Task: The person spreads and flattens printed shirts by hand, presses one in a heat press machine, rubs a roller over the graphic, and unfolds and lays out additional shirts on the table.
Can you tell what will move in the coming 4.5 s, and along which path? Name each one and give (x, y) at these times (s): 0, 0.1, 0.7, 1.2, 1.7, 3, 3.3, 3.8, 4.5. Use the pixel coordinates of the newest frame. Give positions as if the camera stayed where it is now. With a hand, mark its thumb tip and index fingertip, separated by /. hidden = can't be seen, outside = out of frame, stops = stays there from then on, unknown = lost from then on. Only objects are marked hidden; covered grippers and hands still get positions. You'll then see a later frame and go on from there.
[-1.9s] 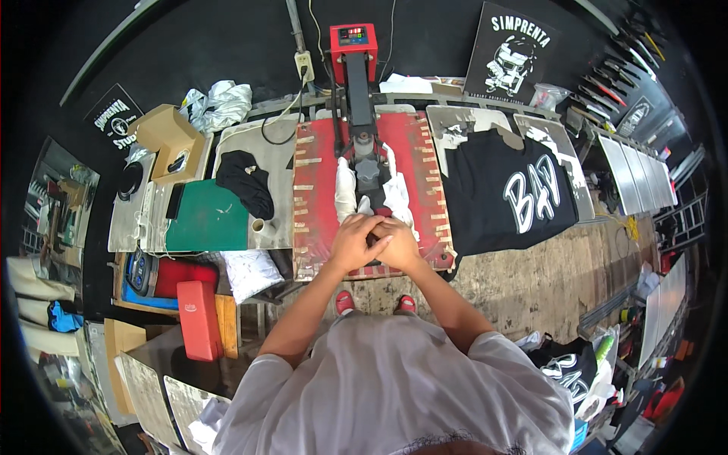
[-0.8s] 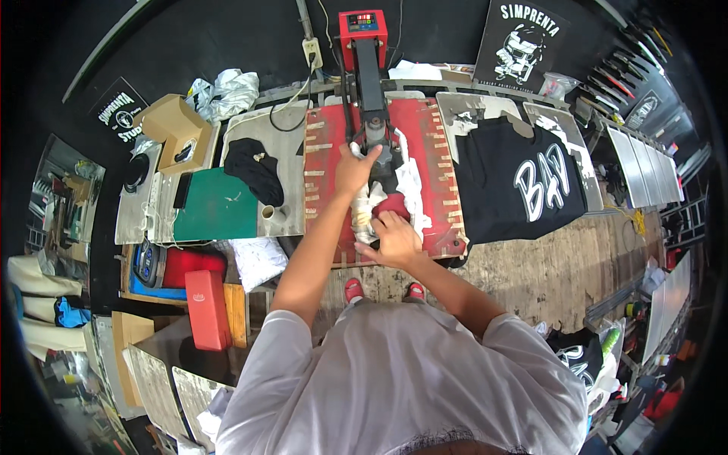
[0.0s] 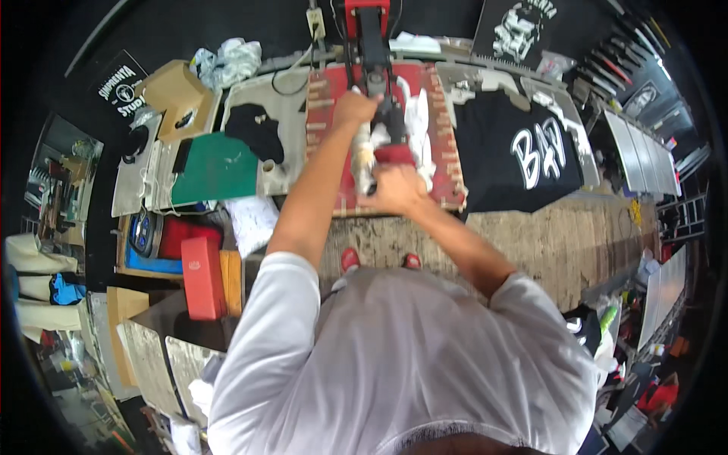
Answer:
white lint roll: (272, 169) (272, 169) (272, 169) (272, 169) (272, 169) (272, 169) (267, 172) (280, 162) (357, 204)
left hand: (379, 101)/(359, 104) (373, 104)/(353, 107) (354, 255)/(350, 253) (377, 241)/(378, 228) (363, 226)/(342, 194) (361, 223)/(341, 191) (274, 167)/(260, 162) (269, 186)/(270, 165) (341, 220)/(356, 209)
right hand: (360, 198)/(383, 180) (356, 201)/(379, 182) (418, 254)/(420, 248) (400, 241)/(397, 222) (416, 221)/(426, 192) unknown

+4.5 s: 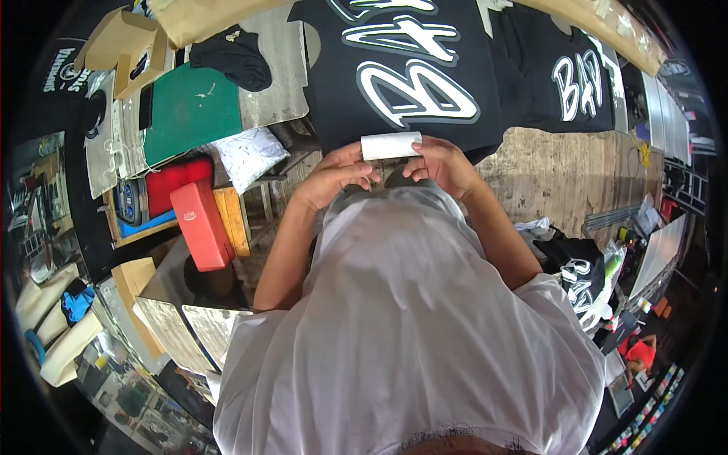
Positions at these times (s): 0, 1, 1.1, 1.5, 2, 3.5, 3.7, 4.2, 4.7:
white lint roll: (391, 146) (380, 44) (377, 21) (389, 97) (391, 83) (478, 114) (488, 147) (497, 132) (455, 31)
left hand: (370, 168)/(385, 146) (401, 118)/(373, 88) (405, 119)/(377, 85) (366, 116)/(350, 91) (377, 109)/(352, 83) (443, 97)/(442, 110) (452, 119)/(454, 142) (441, 93)/(459, 124) outside/(416, 25)
right hand: (416, 141)/(402, 143) (404, 16)/(392, 41) outside/(388, 15) (423, 70)/(410, 86) (419, 55)/(403, 67) (489, 90)/(468, 105) (501, 125)/(477, 139) (508, 113)/(485, 125) (476, 13)/(456, 28)

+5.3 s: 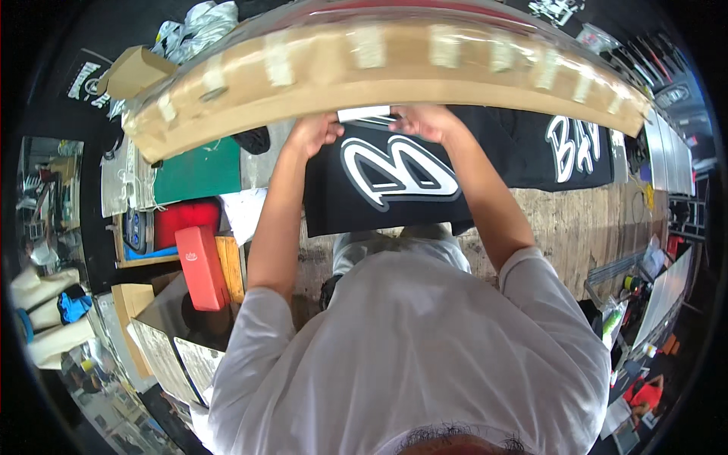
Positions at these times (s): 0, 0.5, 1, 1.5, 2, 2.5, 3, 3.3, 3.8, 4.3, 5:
white lint roll: (364, 113) (360, 137) (355, 167) (349, 202) (377, 237) (395, 199) (391, 209) (397, 120) (356, 78) (389, 76) (436, 76)
left hand: (331, 92)/(340, 109) (280, 74)/(291, 65) (311, 86)/(322, 89) (314, 178)/(338, 193) (343, 208)/(362, 225) (363, 167)/(379, 183) (349, 190)/(334, 168) (344, 184)/(304, 167) (368, 186)/(325, 160) stops
right hand: (390, 95)/(385, 98) (386, 53)/(376, 55) (376, 70)/(368, 76) (385, 175)/(373, 193) (407, 204)/(388, 221) (421, 171)/(403, 182) (424, 186)/(402, 194) (432, 107)/(416, 118) (381, 58)/(376, 66) (397, 21)/(388, 26) (459, 71)/(453, 74)

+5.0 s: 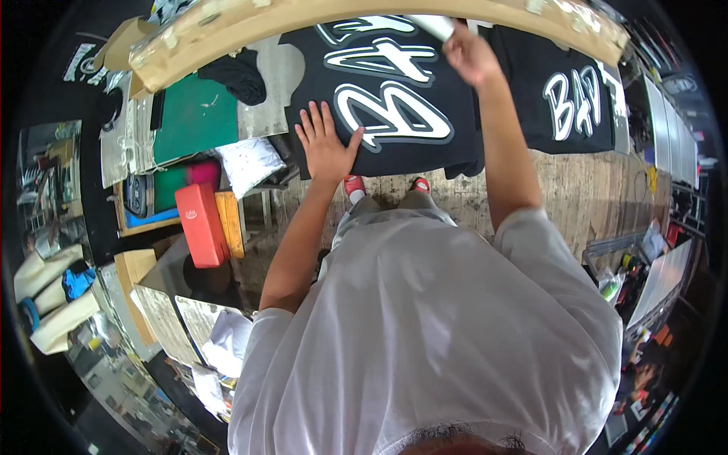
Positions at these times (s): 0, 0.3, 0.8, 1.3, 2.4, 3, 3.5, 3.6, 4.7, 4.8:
white lint roll: (431, 25) (437, 92) (356, 138) (247, 112) (257, 123) (257, 123) (257, 123) (257, 123) hidden hidden
black shirt with BAD print: (384, 74) (384, 74) (384, 74) (384, 74) (396, 146) (387, 127) (395, 153) (421, 173) (420, 301) (409, 301)
left hand: (362, 127)/(322, 101) (360, 127)/(321, 102) (334, 131)/(327, 119) (262, 104)/(241, 105) (277, 177)/(280, 170) (284, 180)/(281, 173) (350, 162)/(361, 158) (397, 178)/(409, 170) (487, 253)/(480, 253) (489, 259)/(483, 259)
right hand: (455, 22)/(448, 25) (468, 93)/(459, 103) (388, 134)/(373, 134) (405, 152)/(406, 142) (474, 234)/(478, 236) (408, 31)/(425, 29) (434, 130)/(441, 127) (455, 175)/(467, 174) (361, 319)/(364, 323) (328, 316)/(335, 316)

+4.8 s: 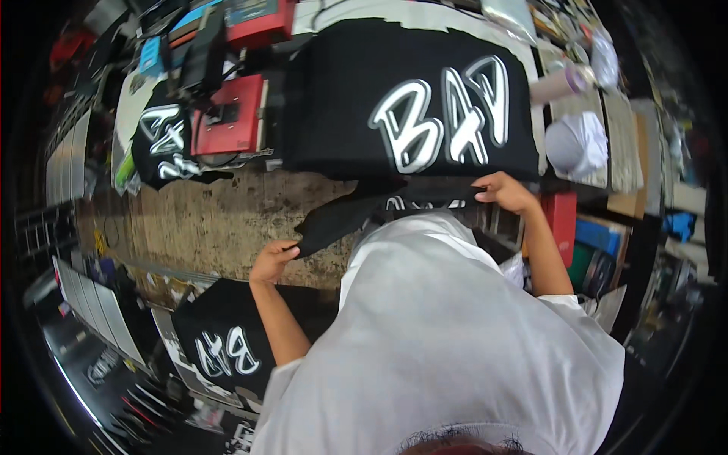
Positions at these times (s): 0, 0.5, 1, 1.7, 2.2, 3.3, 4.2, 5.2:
black shirt with BAD print: (387, 202) (427, 194) (431, 200) (410, 121) (439, 209) (414, 125) (399, 117) (399, 117)
left hand: (297, 249)/(302, 243) (287, 210)/(295, 204) (288, 203)/(282, 211) (337, 37)/(331, 38) (253, 143)/(247, 155) (340, 28)/(333, 29) (313, 180)/(311, 178) (294, 174)/(285, 171)
right hand: (479, 199)/(471, 192) (561, 198)/(555, 192) (572, 191)/(568, 188) (509, 59)/(511, 59) (612, 188)/(612, 188) (514, 59)/(512, 61) (375, 94)/(367, 70) (470, 146)/(476, 138)

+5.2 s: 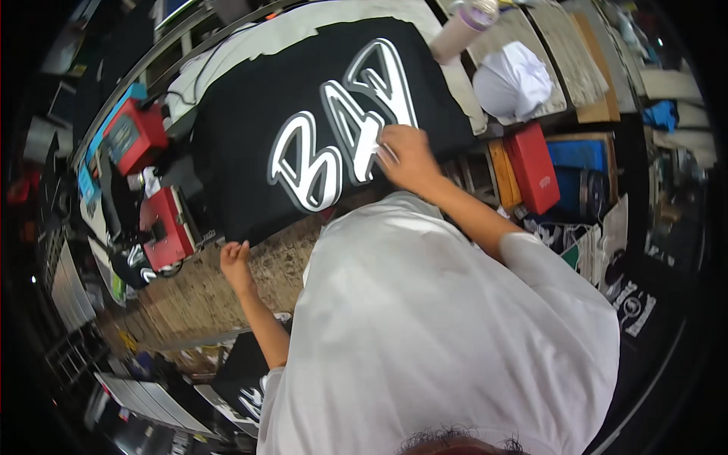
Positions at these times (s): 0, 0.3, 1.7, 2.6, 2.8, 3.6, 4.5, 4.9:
black shirt with BAD print: (324, 131) (324, 131) (326, 121) (332, 134) (334, 135) (338, 144) (329, 131) (329, 131)
left hand: (242, 241)/(234, 240) (217, 217)/(214, 216) (236, 228)/(225, 235) (244, 237)/(242, 239) (261, 239)/(261, 241) (252, 258)/(253, 258) (290, 168)/(279, 154) (357, 173)/(325, 127)
right hand: (381, 150)/(384, 139) (455, 154)/(461, 150) (446, 130)/(464, 131) (460, 154)/(468, 149) (457, 160)/(470, 158) (467, 146)/(470, 142) (397, 116)/(398, 98) (355, 165)/(349, 117)

